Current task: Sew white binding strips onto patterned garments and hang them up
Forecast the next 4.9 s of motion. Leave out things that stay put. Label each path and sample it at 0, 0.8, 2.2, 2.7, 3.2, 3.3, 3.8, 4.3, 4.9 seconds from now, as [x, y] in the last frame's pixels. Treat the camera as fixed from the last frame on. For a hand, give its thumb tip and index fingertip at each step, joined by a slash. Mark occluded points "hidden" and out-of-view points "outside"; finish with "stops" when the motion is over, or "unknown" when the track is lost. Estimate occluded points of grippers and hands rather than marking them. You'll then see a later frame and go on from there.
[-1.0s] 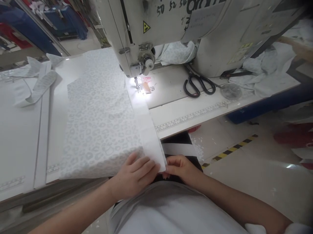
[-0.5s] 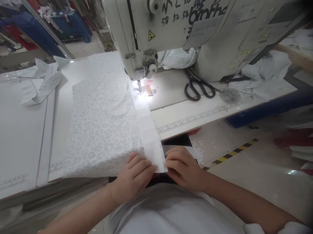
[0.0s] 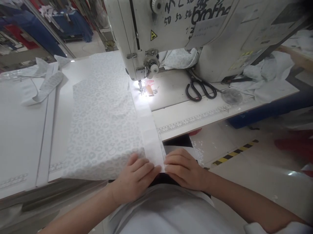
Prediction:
leopard-print garment panel: [108, 122] [89, 114] [89, 80] [88, 80] [97, 111] [94, 124] [85, 119] [85, 119] [83, 114]
white binding strip: [149, 130] [141, 112] [124, 74] [122, 73] [71, 80] [64, 97] [72, 105] [73, 105] [69, 100]
left hand: [152, 172]/[160, 168] [142, 133]/[145, 119] [133, 102]/[139, 94] [133, 100]/[139, 94] [103, 127]/[90, 132] [108, 138]/[96, 145] [140, 109]/[142, 98] [139, 109]/[142, 99] [137, 101]/[140, 93]
right hand: [168, 170]/[165, 171] [159, 154]/[157, 161] [143, 96]/[140, 98] [144, 96]/[141, 97] [150, 94]/[147, 89] [148, 100]/[144, 92] [148, 101]/[145, 96] [147, 106]/[142, 100] [150, 98]/[145, 93]

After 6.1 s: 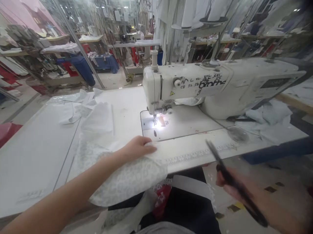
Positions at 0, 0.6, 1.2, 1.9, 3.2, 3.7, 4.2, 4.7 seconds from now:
leopard-print garment panel: [103, 155] [96, 179] [97, 179] [97, 182] [95, 171] [97, 180] [81, 219] [84, 216]
white binding strip: [100, 140] [112, 177] [115, 179] [116, 179] [97, 159] [106, 163] [109, 218] [111, 192]
black scissors: [232, 182] [191, 209] [192, 218] [189, 214] [200, 128] [204, 121] stops
left hand: [158, 147]/[150, 152] [168, 192]/[166, 193] [172, 200]/[170, 207] [157, 182]/[155, 186] [151, 153]/[147, 154] [147, 159]/[154, 151] outside [153, 205]/[154, 196]
right hand: [220, 181]/[221, 180] [194, 226]/[194, 210] [191, 228]/[200, 224] [185, 225]/[195, 221] [202, 138]/[204, 132] [175, 191]/[167, 174] outside outside

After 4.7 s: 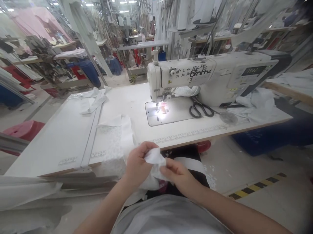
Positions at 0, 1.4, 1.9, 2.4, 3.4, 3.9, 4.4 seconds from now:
leopard-print garment panel with patch: hidden [142, 219] [122, 205] [110, 135] [152, 121] [142, 132] [142, 132]
white binding strip: [191, 164] [191, 164] [191, 164] [191, 164] [191, 164] [179, 162] [156, 157]
right hand: [163, 167]/[162, 170] [175, 187]/[172, 190] [146, 175]/[145, 182] [137, 176]/[145, 175] [166, 161]/[169, 166] [181, 161]/[179, 159] [170, 172]/[175, 176]

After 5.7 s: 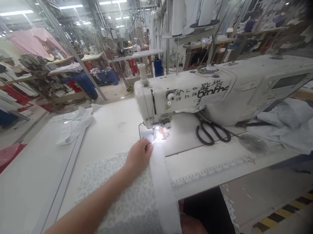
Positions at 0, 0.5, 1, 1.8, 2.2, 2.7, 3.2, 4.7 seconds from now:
leopard-print garment panel with patch: [120, 195] [122, 190] [119, 183] [122, 180] [119, 178] [125, 173] [126, 177] [117, 169]
white binding strip: [162, 185] [163, 185] [164, 186] [164, 183] [164, 180] [161, 174] stops
left hand: [151, 146]/[150, 150] [150, 146]/[152, 145] [159, 161]/[159, 148] [158, 157]/[159, 144] [158, 159]/[160, 147] [144, 160]/[139, 145] [127, 157]/[125, 145] [157, 169]/[158, 156]

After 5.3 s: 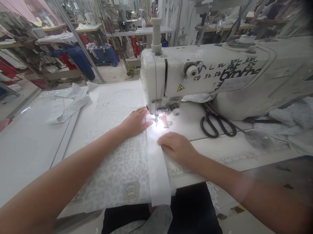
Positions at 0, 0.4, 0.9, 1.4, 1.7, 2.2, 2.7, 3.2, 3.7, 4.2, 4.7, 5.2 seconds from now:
leopard-print garment panel with patch: [117, 146] [120, 143] [120, 150] [122, 147] [123, 146] [122, 146] [121, 145] [119, 143] [120, 134] [121, 127] [121, 122] [121, 121]
white binding strip: [156, 159] [158, 151] [164, 166] [164, 163] [165, 164] [165, 163] [162, 166] [161, 165] [157, 150] [153, 129] [149, 117] [149, 116]
left hand: [152, 121]/[150, 117] [152, 207]/[166, 181] [165, 226]/[177, 221] outside/[181, 226] [173, 233]/[182, 227] [178, 228]/[182, 226] [150, 164]/[153, 153] [153, 174]/[159, 154] [154, 158]/[160, 147] [154, 145]/[157, 134] [153, 133]/[157, 128] [151, 139]/[159, 132]
right hand: [164, 143]/[158, 148] [179, 202]/[176, 196] [181, 224]/[179, 231] [181, 226]/outside [185, 225]/outside [191, 224]/[184, 225] [183, 231]/[176, 232] [183, 225]/[175, 233] [174, 179]/[167, 187] [165, 148]/[162, 155] [160, 131]/[159, 137] [161, 134]/[159, 135]

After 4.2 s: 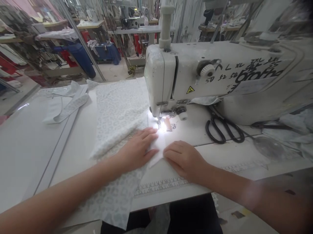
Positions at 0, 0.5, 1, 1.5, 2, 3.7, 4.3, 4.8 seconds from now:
leopard-print garment panel with patch: [121, 130] [121, 124] [121, 123] [122, 118] [120, 118] [7, 169] [71, 132] [82, 126]
white binding strip: [156, 133] [152, 119] [151, 119] [150, 115] [149, 114] outside [69, 150] [74, 143]
left hand: [157, 150]/[160, 138] [156, 137]/[160, 132] [154, 143]/[162, 136] [154, 133]/[160, 128] [150, 131]/[154, 126] [112, 145]/[114, 133] [152, 123]/[150, 122] unknown
right hand: [169, 155]/[166, 161] [163, 135]/[162, 141] [165, 139]/[162, 140] [167, 135]/[165, 134] [170, 131]/[167, 131] [120, 200]/[121, 164] [165, 149]/[159, 137] [165, 146]/[160, 132]

